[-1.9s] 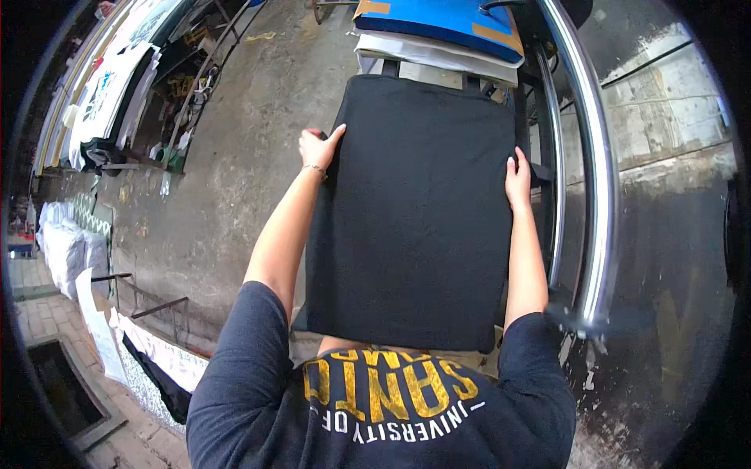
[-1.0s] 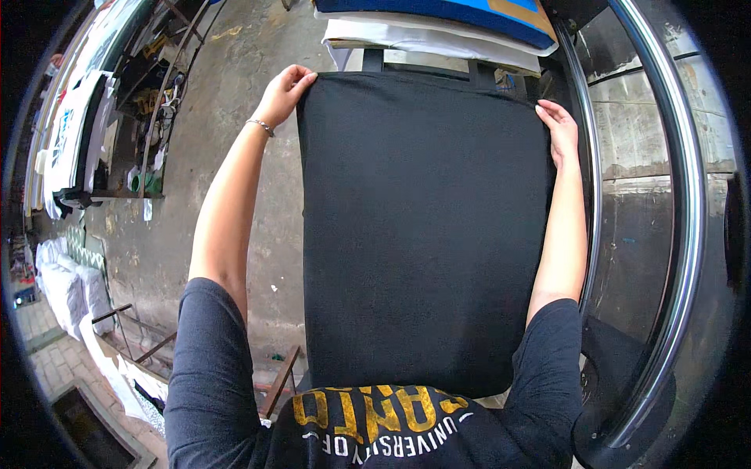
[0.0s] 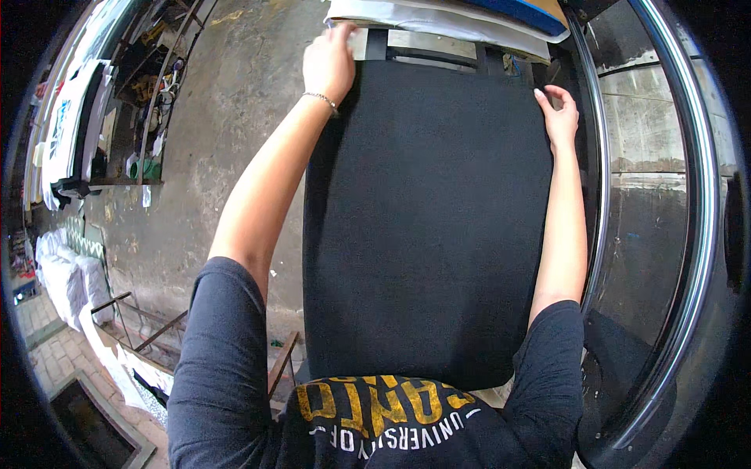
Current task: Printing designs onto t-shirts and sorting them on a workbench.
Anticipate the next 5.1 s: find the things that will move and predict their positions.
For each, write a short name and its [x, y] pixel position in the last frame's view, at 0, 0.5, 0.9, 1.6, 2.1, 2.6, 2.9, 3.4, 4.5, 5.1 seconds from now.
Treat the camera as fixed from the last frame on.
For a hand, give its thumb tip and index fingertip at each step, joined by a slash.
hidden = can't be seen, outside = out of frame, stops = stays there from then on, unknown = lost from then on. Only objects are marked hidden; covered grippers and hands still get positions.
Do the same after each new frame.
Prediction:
black t-shirt: [427, 213] [425, 214] [426, 221] [425, 227] [427, 276] [419, 294] [425, 254] [431, 224] stops
left hand: [362, 57]/[368, 44] [339, 77]/[324, 66] [313, 138]/[332, 162] [304, 218]/[314, 232] [299, 306]/[311, 312] [309, 312]/[314, 317] [332, 323]/[335, 325] [261, 359]/[264, 357] unknown
right hand: [539, 96]/[542, 91] [531, 108]/[551, 99] [542, 180]/[533, 192] [546, 208]/[535, 213] [532, 273]/[546, 257] [531, 309]/[522, 316] [537, 304]/[532, 293] [406, 315]/[410, 302] [168, 339]/[168, 330] [110, 279]/[114, 271]

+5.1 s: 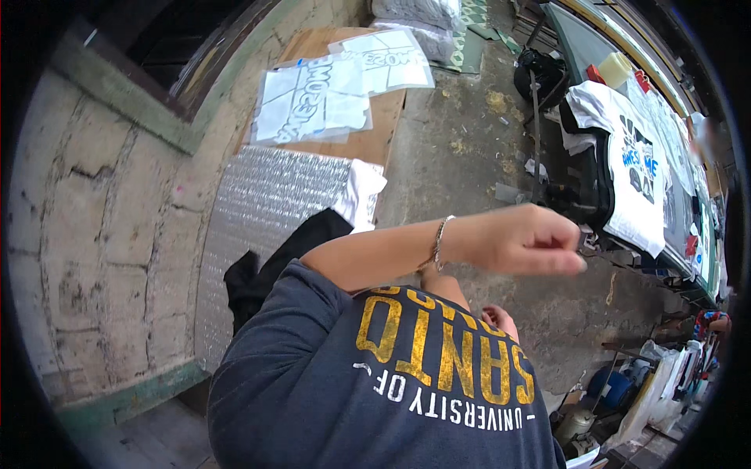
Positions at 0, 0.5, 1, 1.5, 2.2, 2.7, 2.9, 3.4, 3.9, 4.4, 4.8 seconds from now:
AWESOME design transfer sheet: [383, 62] [383, 62] [387, 58] [401, 14] [599, 118] [533, 385] [453, 439] outside outside outside outside
left hand: [566, 274]/[544, 263] [424, 119]/[419, 100] [403, 101]/[403, 85] [396, 14]/[398, 20] [586, 139]/[589, 150] [573, 339]/[544, 366] [539, 396]/[488, 407] outside outside outside [455, 467]/[473, 466]
right hand: [484, 317]/[486, 311] [524, 186]/[524, 184] [502, 136]/[503, 138] [496, 104]/[496, 109] [558, 250]/[562, 223] [400, 434]/[405, 452] [352, 450]/outside outside outside outside outside

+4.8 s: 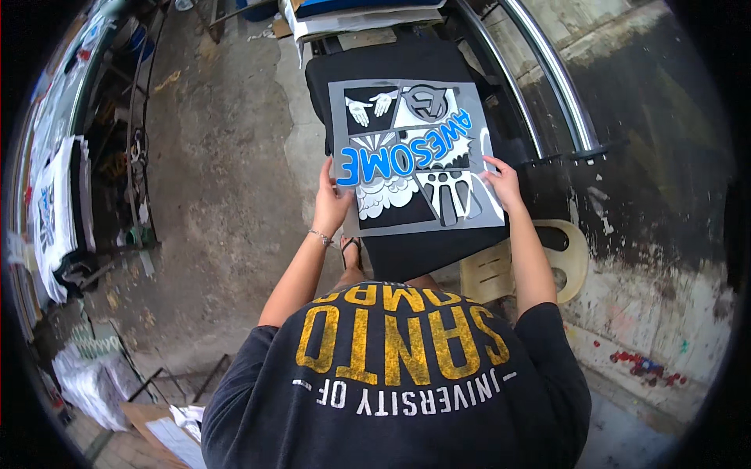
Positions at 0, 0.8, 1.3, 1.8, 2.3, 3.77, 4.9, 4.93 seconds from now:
AWESOME design transfer sheet: [411, 155] [411, 143] [320, 166] [413, 140] [404, 139] stops
left hand: [348, 191]/[334, 165] [425, 84]/[423, 71] [251, 136]/[260, 141] [349, 159]/[334, 140] [337, 155]/[335, 140] [321, 98]/[303, 99] [307, 160]/[284, 153] [307, 159]/[285, 152]
right hand: [483, 175]/[482, 158] [489, 121]/[490, 102] [408, 150]/[418, 124] [475, 128]/[473, 110] [465, 119]/[464, 101] [477, 112]/[483, 102] [488, 113]/[488, 97] [488, 112]/[489, 96]

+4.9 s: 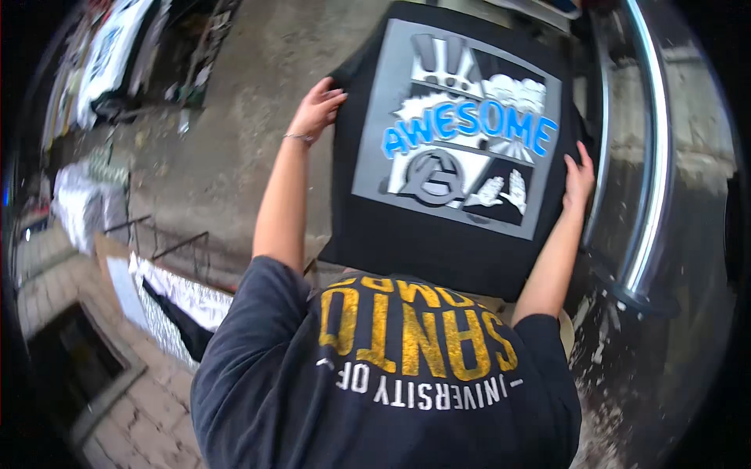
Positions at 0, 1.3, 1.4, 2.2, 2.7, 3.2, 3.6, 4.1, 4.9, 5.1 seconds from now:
black t-shirt: [451, 147] [452, 162] [452, 162] [452, 162] [452, 162] [453, 161] [453, 166] [447, 173] [450, 164] [452, 159]
left hand: [343, 97]/[330, 80] [360, 186]/[348, 157] [358, 185]/[346, 157] [356, 186]/[345, 156] [356, 183]/[347, 155] [340, 149]/[343, 146] [329, 148]/[331, 146] [325, 156]/[329, 140] [337, 155]/[335, 135] [363, 171]/[358, 151]
right hand: [564, 157]/[575, 142] [531, 215]/[537, 197] [529, 215]/[535, 197] [527, 215]/[534, 197] [523, 216]/[534, 197] [554, 178]/[547, 175] [565, 184]/[574, 180] [574, 208]/[566, 179] [560, 198]/[562, 179] [533, 211]/[536, 193]

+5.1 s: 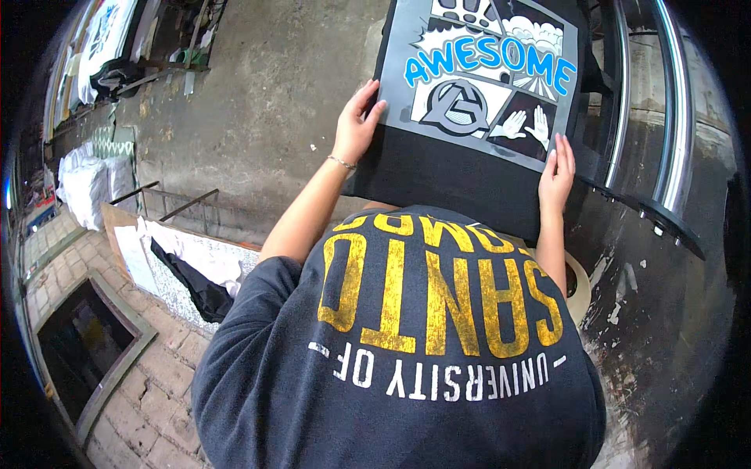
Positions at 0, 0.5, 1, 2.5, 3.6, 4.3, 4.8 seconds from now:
left hand: [382, 103]/[376, 84] [381, 109]/[379, 87] [377, 109]/[374, 89] [365, 32]/[350, 19] [396, 48]/[345, 14] [400, 47]/[346, 13] [407, 42]/[352, 16]
right hand: [556, 152]/[558, 134] [547, 158]/[550, 140] [546, 159]/[549, 141] [589, 103]/[602, 88] [563, 95]/[604, 89] stops

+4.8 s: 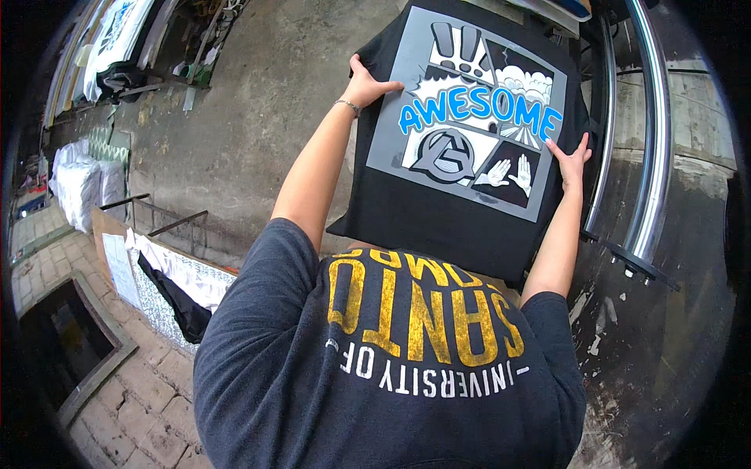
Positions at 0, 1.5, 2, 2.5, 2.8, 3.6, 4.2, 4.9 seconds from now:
right hand: [546, 142]/[587, 134] [538, 143]/[578, 133] [540, 141]/[578, 131] [546, 138]/[571, 136] [473, 174]/[495, 160] [575, 147]/[580, 153] [582, 120]/[565, 130] [316, 161]/[316, 159]

